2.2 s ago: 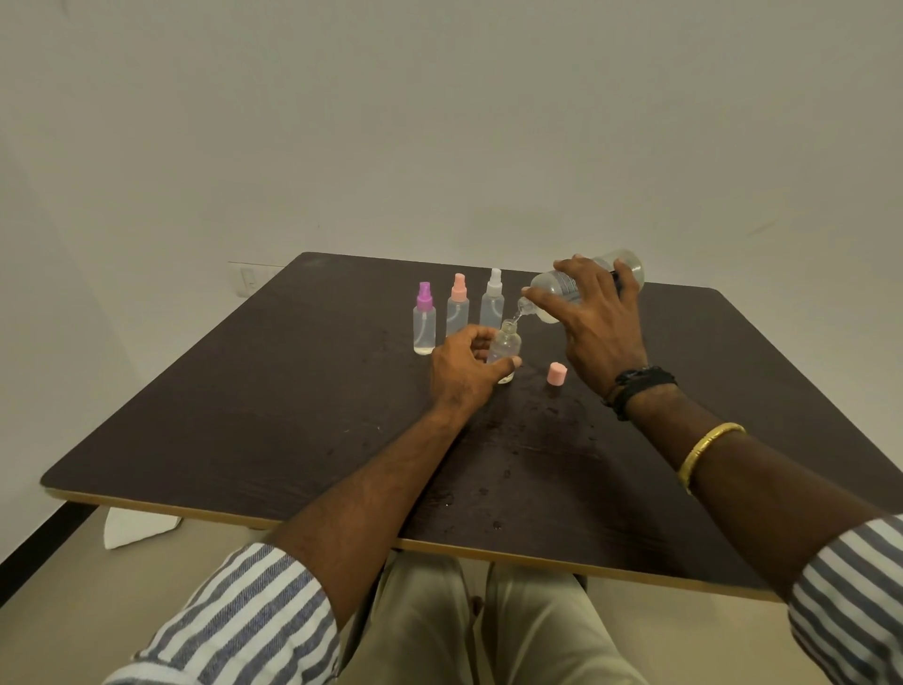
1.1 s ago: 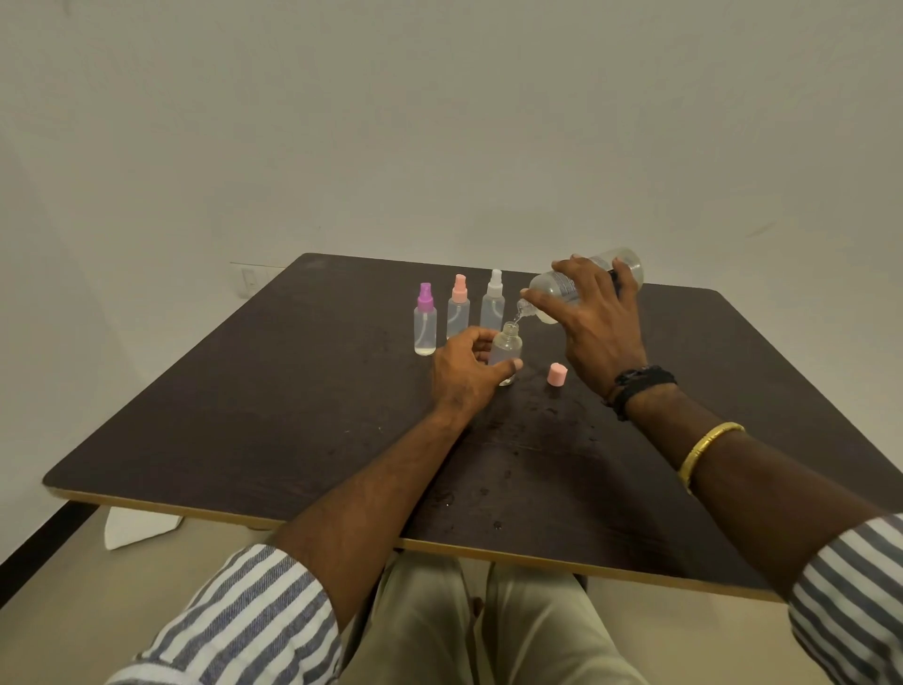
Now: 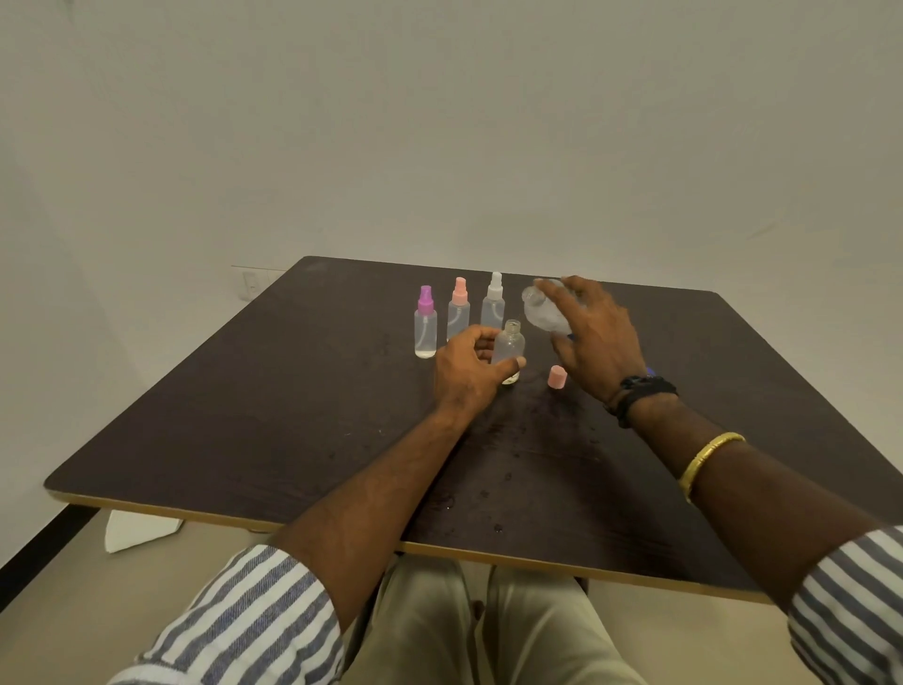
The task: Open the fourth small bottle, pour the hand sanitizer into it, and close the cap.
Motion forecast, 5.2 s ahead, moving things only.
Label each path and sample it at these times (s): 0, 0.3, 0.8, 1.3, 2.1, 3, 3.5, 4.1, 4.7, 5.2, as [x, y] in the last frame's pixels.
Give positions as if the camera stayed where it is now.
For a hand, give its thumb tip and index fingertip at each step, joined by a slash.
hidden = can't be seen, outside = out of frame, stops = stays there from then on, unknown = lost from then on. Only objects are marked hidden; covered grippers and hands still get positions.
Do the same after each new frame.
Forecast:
large clear sanitizer bottle with blue label: [562, 309] [572, 320] [580, 313] stops
small clear bottle with pink screw top: [509, 353] [508, 355] [507, 357] [507, 358] [509, 357] [508, 359] [507, 359] [507, 358] [506, 357] [434, 340]
pink screw cap: [557, 377] [557, 377] [557, 377] [556, 379] [516, 329] [514, 326] [513, 326] [512, 325] [512, 325] [434, 312]
left hand: [523, 357]/[498, 336] [521, 358]/[495, 338] [520, 360]/[494, 340] [520, 363]/[495, 343] [521, 365]/[496, 345] [521, 365]/[497, 346] [520, 365]/[498, 343] [520, 364]/[497, 341] [521, 364]/[496, 343] [449, 346]/[422, 327]
right hand: [557, 334]/[544, 282] [561, 321]/[588, 274] [551, 314]/[604, 285] [543, 351]/[556, 347] [520, 330]/[518, 314] [499, 336]/[509, 318] [500, 331]/[518, 320] [509, 329]/[505, 317] [501, 331]/[512, 314] [475, 315]/[478, 313]

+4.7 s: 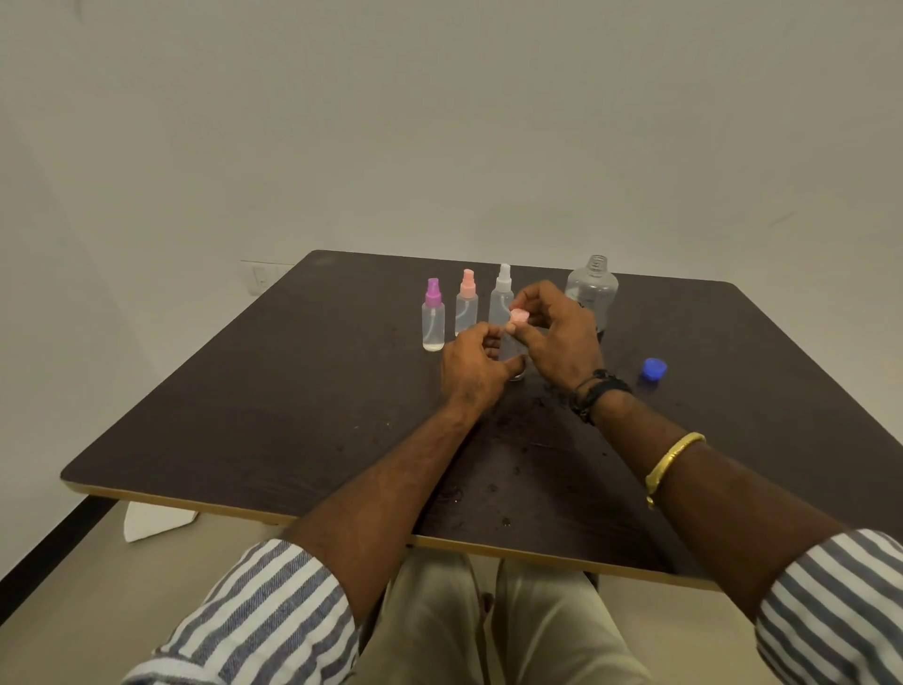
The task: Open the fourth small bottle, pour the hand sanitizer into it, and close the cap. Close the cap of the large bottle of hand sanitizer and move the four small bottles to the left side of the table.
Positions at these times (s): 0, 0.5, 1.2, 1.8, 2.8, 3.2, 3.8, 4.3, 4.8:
small clear bottle with pink screw top: [514, 350] [441, 334] [406, 338] stops
pink screw cap: [519, 318] [440, 305] [406, 311] stops
blue bottle cap: [653, 369] [653, 369] [653, 369] [653, 369] [646, 354] [643, 349] [630, 250] [603, 254] [601, 253]
left hand: [529, 357]/[504, 336] [456, 339]/[429, 321] [423, 344]/[393, 326] [442, 291]/[406, 263] [587, 332]/[539, 293] [587, 326]/[538, 286] [601, 306]/[558, 257] [605, 293]/[587, 263] [600, 290]/[586, 264]
right hand: [509, 324]/[520, 307] [482, 308]/[485, 305] [465, 319]/[468, 318] [491, 317]/[494, 307] [632, 358]/[645, 337] [634, 348]/[632, 337] [624, 256]/[631, 239] [604, 264]/[598, 248] [596, 264]/[601, 253]

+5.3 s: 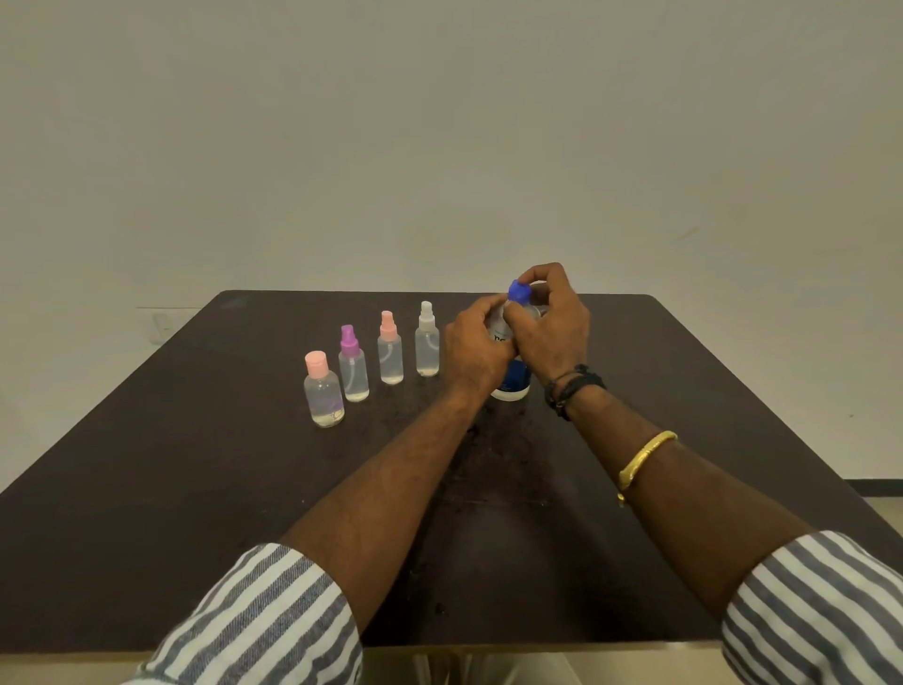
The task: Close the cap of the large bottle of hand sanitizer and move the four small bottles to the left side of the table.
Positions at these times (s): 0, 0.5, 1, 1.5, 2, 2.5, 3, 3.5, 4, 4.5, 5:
large clear sanitizer bottle with blue label: [509, 346] [513, 344] [529, 331] [562, 330] stops
small clear bottle with pink screw top: [323, 397] [323, 397] [323, 397] [323, 397] [323, 397] [323, 397] [323, 397] [323, 397] [323, 397] [329, 375] [332, 367]
pink screw cap: [316, 363] [316, 363] [316, 363] [316, 363] [316, 363] [316, 363] [316, 363] [316, 363] [316, 363] [326, 349] [328, 342]
blue bottle cap: [519, 292] [519, 290] [537, 278] [573, 281] stops
small spray bottle with white top: [427, 343] [427, 343] [427, 343] [427, 343] [427, 343] [427, 343] [427, 343] [427, 343] [427, 343] [414, 349] [406, 351]
left hand: [519, 330]/[505, 298] [527, 355]/[488, 308] [532, 356]/[515, 314] [567, 358]/[547, 311] [547, 360]/[517, 307] [511, 331]/[487, 299] [451, 327]/[423, 300] [388, 351]/[318, 310] [360, 388]/[306, 346] [364, 373]/[341, 344] [366, 368]/[346, 346]
right hand: [510, 303]/[521, 283] [513, 340]/[545, 293] [530, 341]/[555, 305] [561, 339]/[589, 305] [562, 338]/[604, 305] [539, 325]/[571, 301] [456, 327]/[475, 304] [397, 347]/[427, 317] [400, 360]/[443, 309] [405, 367]/[411, 340] [386, 373]/[392, 344]

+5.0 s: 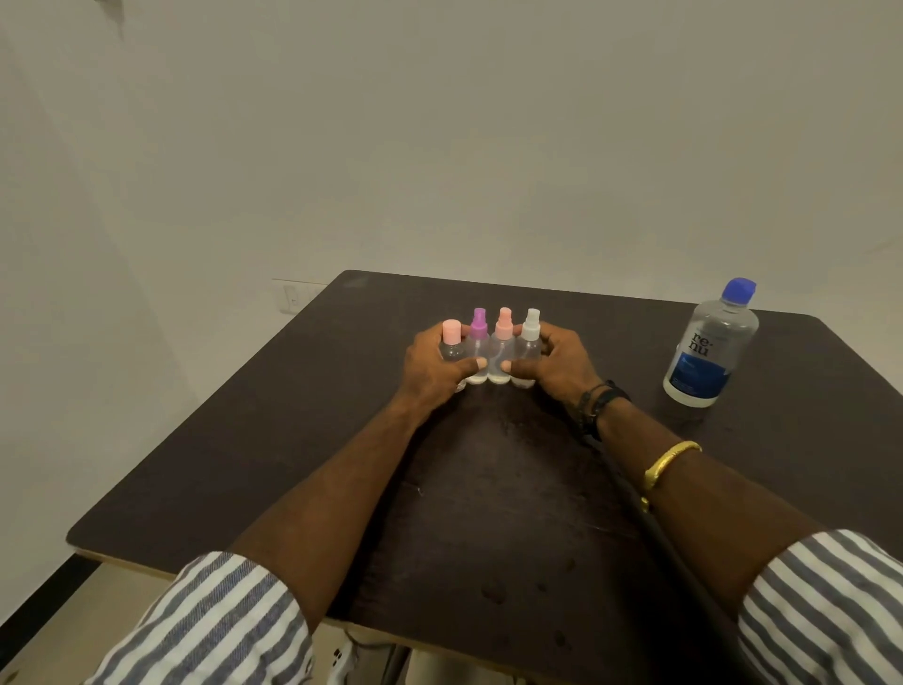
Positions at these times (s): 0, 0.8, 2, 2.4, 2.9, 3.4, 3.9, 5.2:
small clear bottle with pink screw top: [453, 357] [450, 320] [459, 276] stops
pink screw cap: [451, 332] [449, 294] [459, 254] stops
small spray bottle with purple top: [478, 349] [474, 314] [478, 271] stops
small spray bottle with pink top: [501, 349] [496, 314] [496, 273] stops
small spray bottle with white top: [528, 350] [520, 316] [514, 275] stops
left hand: [484, 362]/[465, 336] [479, 326]/[467, 303] [480, 283]/[474, 265] [483, 282]/[469, 260] [476, 260]/[439, 239] [513, 283]/[481, 232] [613, 327]/[588, 270] [711, 335]/[717, 324]
right hand: [503, 370]/[511, 340] [495, 329]/[503, 306] [492, 284]/[504, 266] [492, 284]/[515, 259] [515, 280]/[542, 249] [550, 300]/[578, 247] [627, 318]/[646, 270] [717, 339]/[757, 321]

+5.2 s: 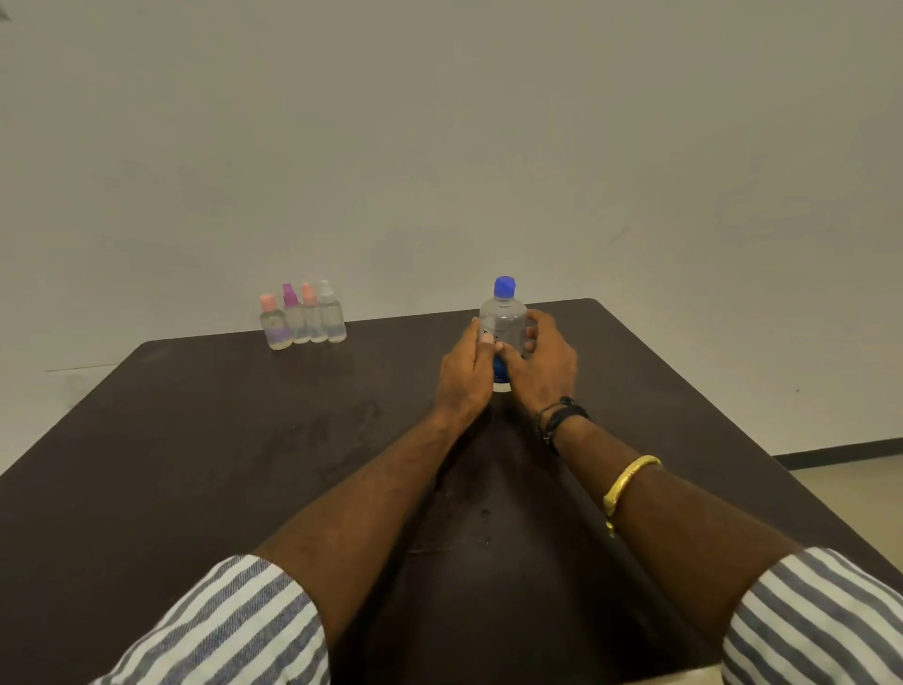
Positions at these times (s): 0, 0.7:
large clear sanitizer bottle with blue label: [504, 336] [523, 293]
blue bottle cap: [504, 287] [526, 248]
left hand: [488, 336]/[495, 325] [502, 290]/[503, 285]
right hand: [495, 339]/[523, 316] [522, 295]/[545, 277]

